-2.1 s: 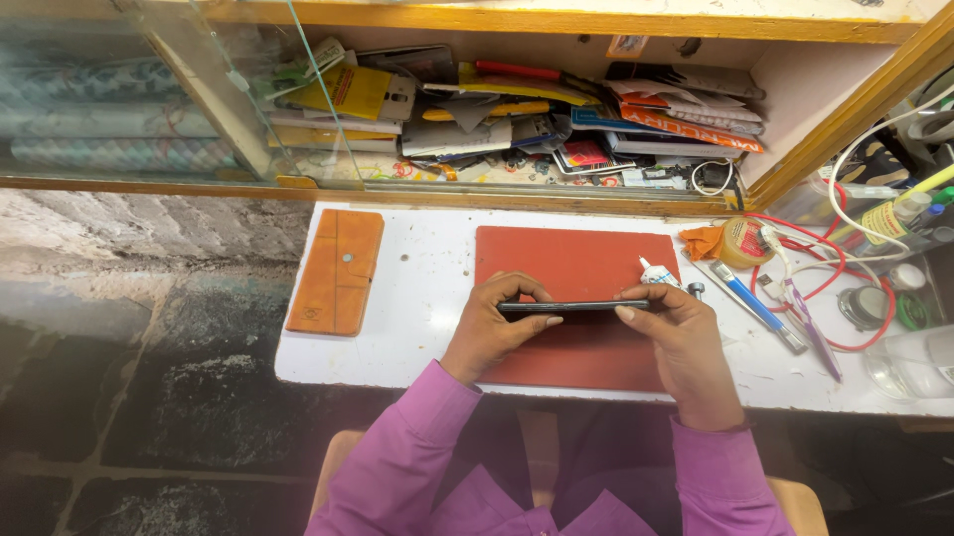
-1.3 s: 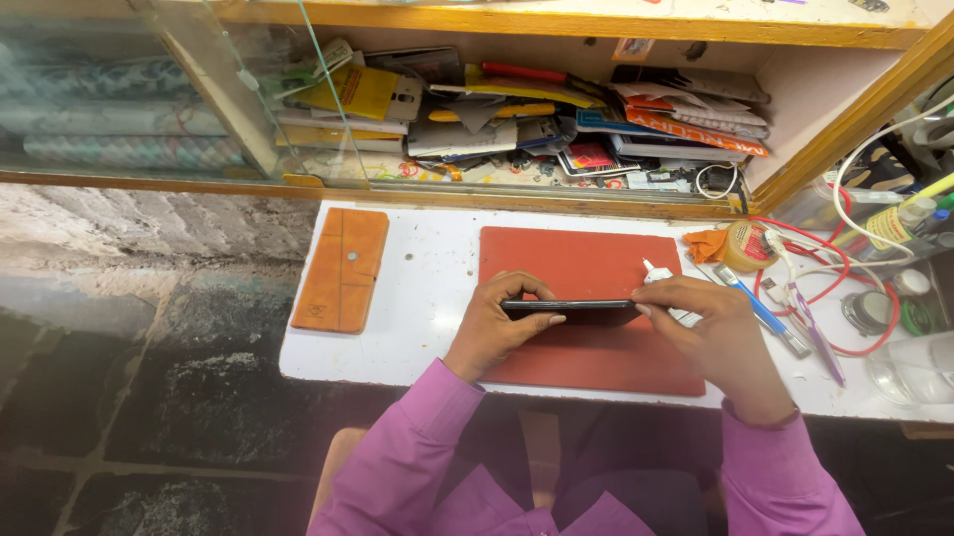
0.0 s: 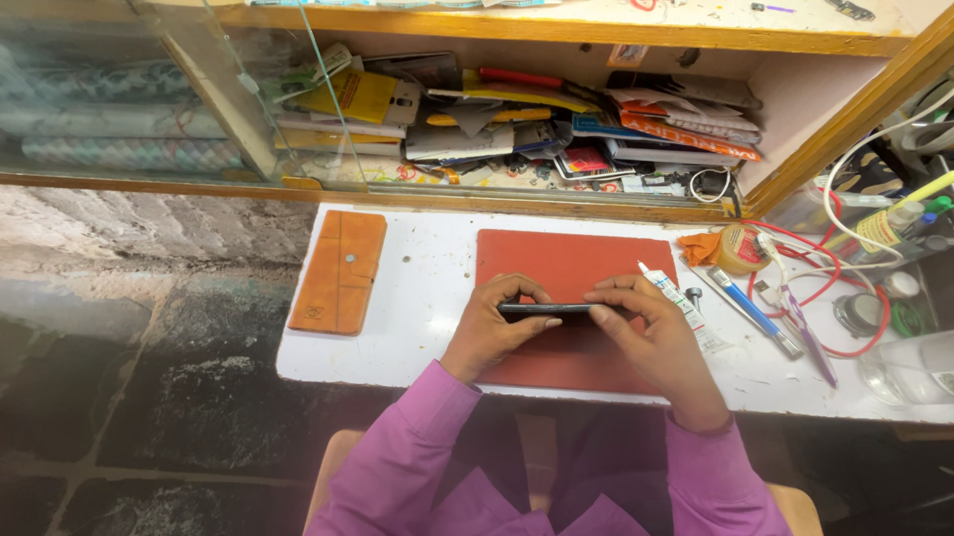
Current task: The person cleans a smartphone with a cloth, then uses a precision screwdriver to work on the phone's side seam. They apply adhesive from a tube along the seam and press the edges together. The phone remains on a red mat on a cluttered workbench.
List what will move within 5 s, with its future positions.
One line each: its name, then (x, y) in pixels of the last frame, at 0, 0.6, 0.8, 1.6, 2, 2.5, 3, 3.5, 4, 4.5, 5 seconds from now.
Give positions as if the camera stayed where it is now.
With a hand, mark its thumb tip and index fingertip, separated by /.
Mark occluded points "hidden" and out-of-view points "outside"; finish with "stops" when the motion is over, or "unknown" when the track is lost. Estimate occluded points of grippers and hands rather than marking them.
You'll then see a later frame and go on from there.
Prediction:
white adhesive tube: (681, 307) (681, 307) (681, 307) (681, 307) (681, 307) (699, 304) (577, 338) (581, 360) (570, 365) (578, 399) (579, 398)
small white tube cap: hidden hidden hidden hidden hidden hidden hidden hidden (651, 298) (608, 294) (610, 296)
left hand: (555, 323)/(544, 308) (552, 321)/(544, 306) (554, 323)/(544, 306) (556, 322)/(543, 304) (551, 299)/(525, 275) (556, 297)/(525, 271) (548, 275)/(574, 277) (544, 288)/(590, 280) (569, 316)/(572, 301) (575, 339)/(584, 304) (577, 341)/(586, 309)
right hand: (587, 315)/(589, 296) (567, 309)/(576, 300) (587, 308)/(580, 298) (600, 317)/(595, 296) (633, 304)/(646, 282) (664, 309)/(689, 276) (579, 324)/(587, 291) (570, 344)/(565, 313) (649, 307)/(653, 282) (613, 303)/(617, 278) (615, 304)/(617, 283)

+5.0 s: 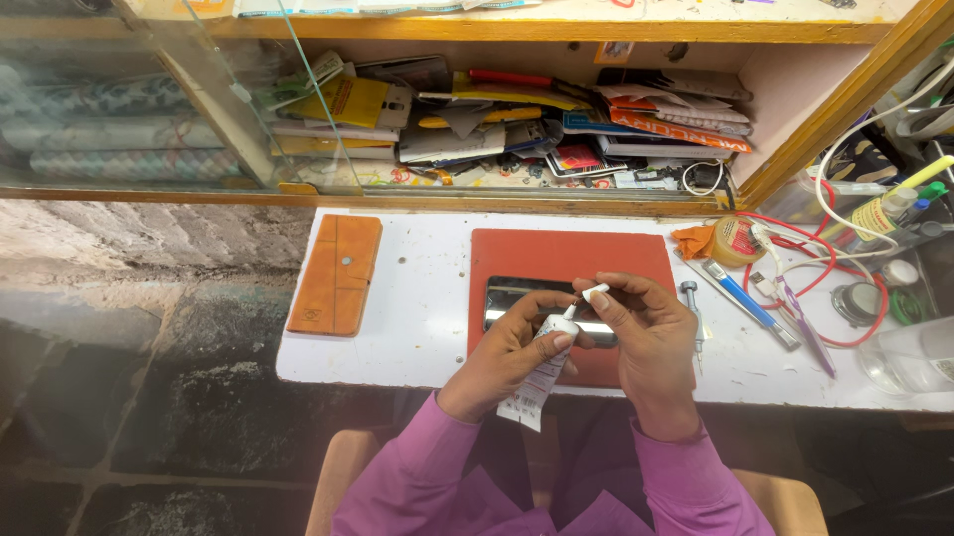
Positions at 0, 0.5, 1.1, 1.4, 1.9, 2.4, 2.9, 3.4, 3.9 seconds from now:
left hand: (565, 335)/(574, 303) (566, 335)/(577, 305) (568, 338)/(579, 306) (569, 339)/(580, 309) (570, 341)/(582, 309) (574, 342)/(586, 311) (574, 340)/(584, 313) (571, 341)/(577, 324) (577, 353)/(581, 314)
right hand: (601, 298)/(603, 277) (604, 298)/(604, 277) (600, 294)/(596, 272) (598, 298)/(595, 275) (599, 299)/(594, 275) (595, 302)/(594, 284) (606, 303)/(595, 288) (600, 312)/(592, 297) (580, 316)/(592, 330)

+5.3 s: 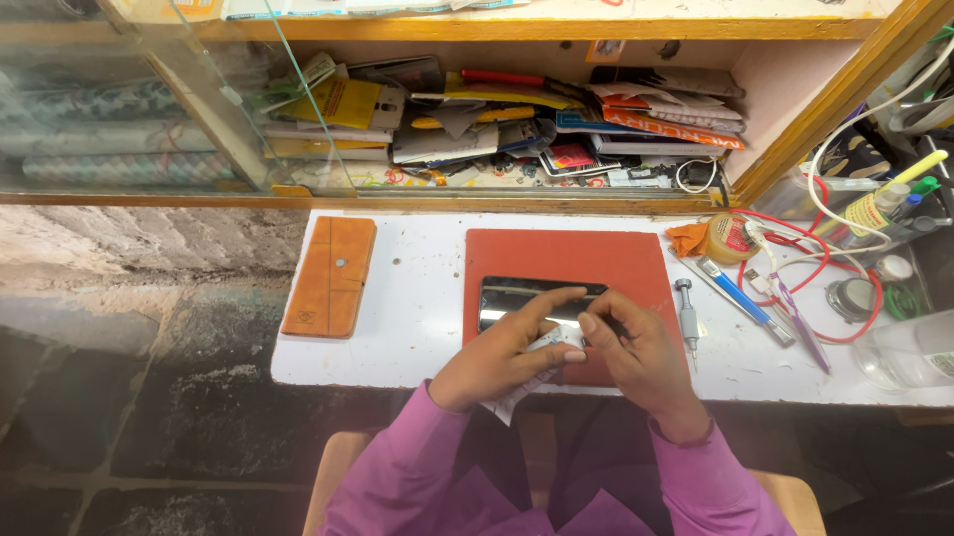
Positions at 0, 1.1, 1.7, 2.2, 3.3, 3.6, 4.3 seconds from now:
black smartphone: (543, 307) (555, 306) (560, 304) (576, 284) (573, 337) (574, 337) (562, 265)
left hand: (582, 353)/(585, 289) (531, 344)/(515, 277) (563, 342)/(553, 257) (581, 301)/(575, 267) (583, 360)/(588, 334) (583, 357)/(588, 333) (559, 270)/(559, 248)
right hand: (586, 325)/(587, 327) (931, 140)/(943, 136) (608, 320)/(634, 285) (603, 295)/(600, 268) (598, 361)/(607, 339) (598, 356)/(608, 334) (531, 414)/(531, 370)

